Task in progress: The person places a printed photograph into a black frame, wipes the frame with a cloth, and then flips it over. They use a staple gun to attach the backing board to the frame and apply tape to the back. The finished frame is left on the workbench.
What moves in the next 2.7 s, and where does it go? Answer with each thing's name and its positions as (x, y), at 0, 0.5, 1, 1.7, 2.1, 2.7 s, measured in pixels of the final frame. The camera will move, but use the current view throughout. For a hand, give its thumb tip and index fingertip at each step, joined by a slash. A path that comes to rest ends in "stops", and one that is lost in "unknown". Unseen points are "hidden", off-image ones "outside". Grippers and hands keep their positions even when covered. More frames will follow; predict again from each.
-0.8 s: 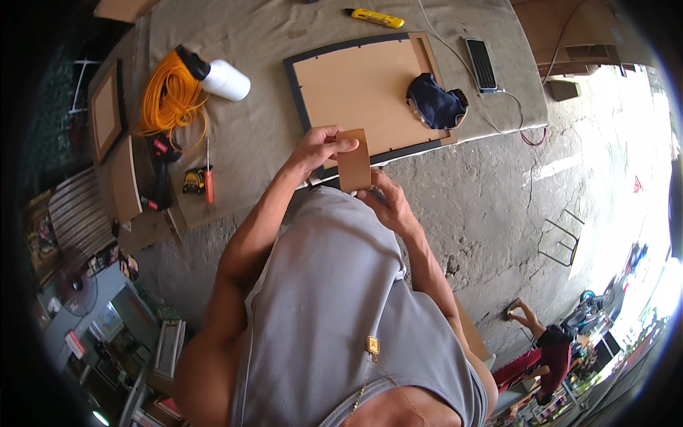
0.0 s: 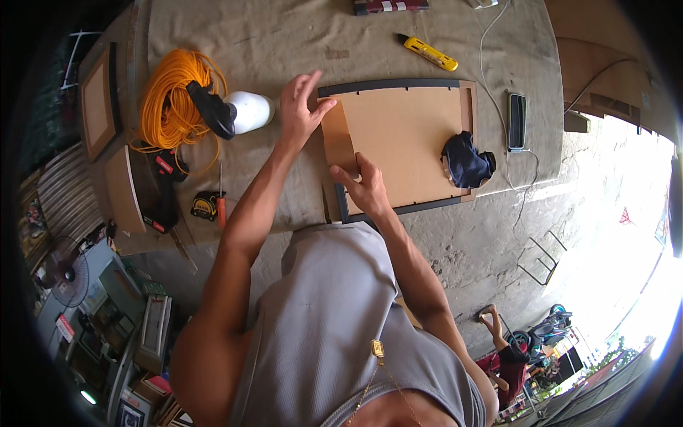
brown tape roll: (341, 156) (341, 161) (342, 159) (340, 158) (344, 156) (357, 220)
left hand: (333, 98)/(327, 85) (332, 93)/(330, 90) (335, 93)/(333, 87) (330, 89)/(332, 72) (362, 68)/(345, 37) (371, 65)/(355, 35)
right hand: (333, 169)/(342, 166) (333, 173)/(340, 167) (332, 171)/(340, 163) (328, 170)/(336, 167) (332, 167)/(341, 171) (347, 234)/(354, 225)

